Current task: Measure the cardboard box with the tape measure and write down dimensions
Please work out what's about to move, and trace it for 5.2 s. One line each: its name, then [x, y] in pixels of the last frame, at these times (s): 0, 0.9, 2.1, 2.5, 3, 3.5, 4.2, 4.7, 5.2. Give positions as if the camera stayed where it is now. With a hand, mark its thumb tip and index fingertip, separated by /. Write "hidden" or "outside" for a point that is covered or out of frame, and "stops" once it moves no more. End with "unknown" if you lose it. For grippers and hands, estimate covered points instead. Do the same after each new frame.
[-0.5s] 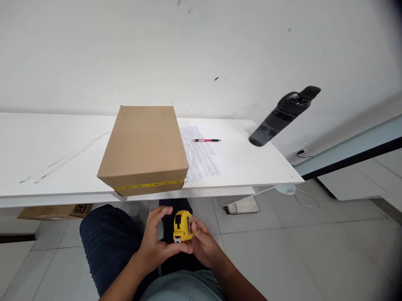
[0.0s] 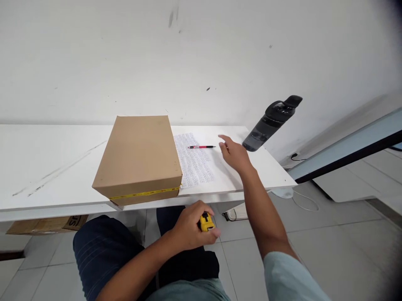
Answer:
yellow tape measure: [206, 222] [194, 188] [195, 190] [194, 189] [194, 190] [195, 189] [198, 200] [142, 259] [125, 235]
red and black pen: [202, 147] [211, 165] [207, 161] [207, 160] [208, 160] [208, 159] [211, 158] [177, 163] [187, 163]
left hand: [219, 232]/[211, 218] [205, 189]/[201, 181] [206, 194]/[202, 185] [207, 193]/[203, 185] [206, 194]/[202, 186] [205, 193]/[202, 186] [210, 208]/[204, 191] [140, 243]/[145, 224] [118, 220]/[124, 220]
right hand: [222, 146]/[219, 141] [198, 156]/[190, 168] [190, 163]/[200, 171] [191, 162]/[201, 171] [192, 162]/[202, 170] [193, 162]/[204, 169] [195, 157]/[197, 167] [163, 165]/[158, 169] [170, 161]/[168, 173]

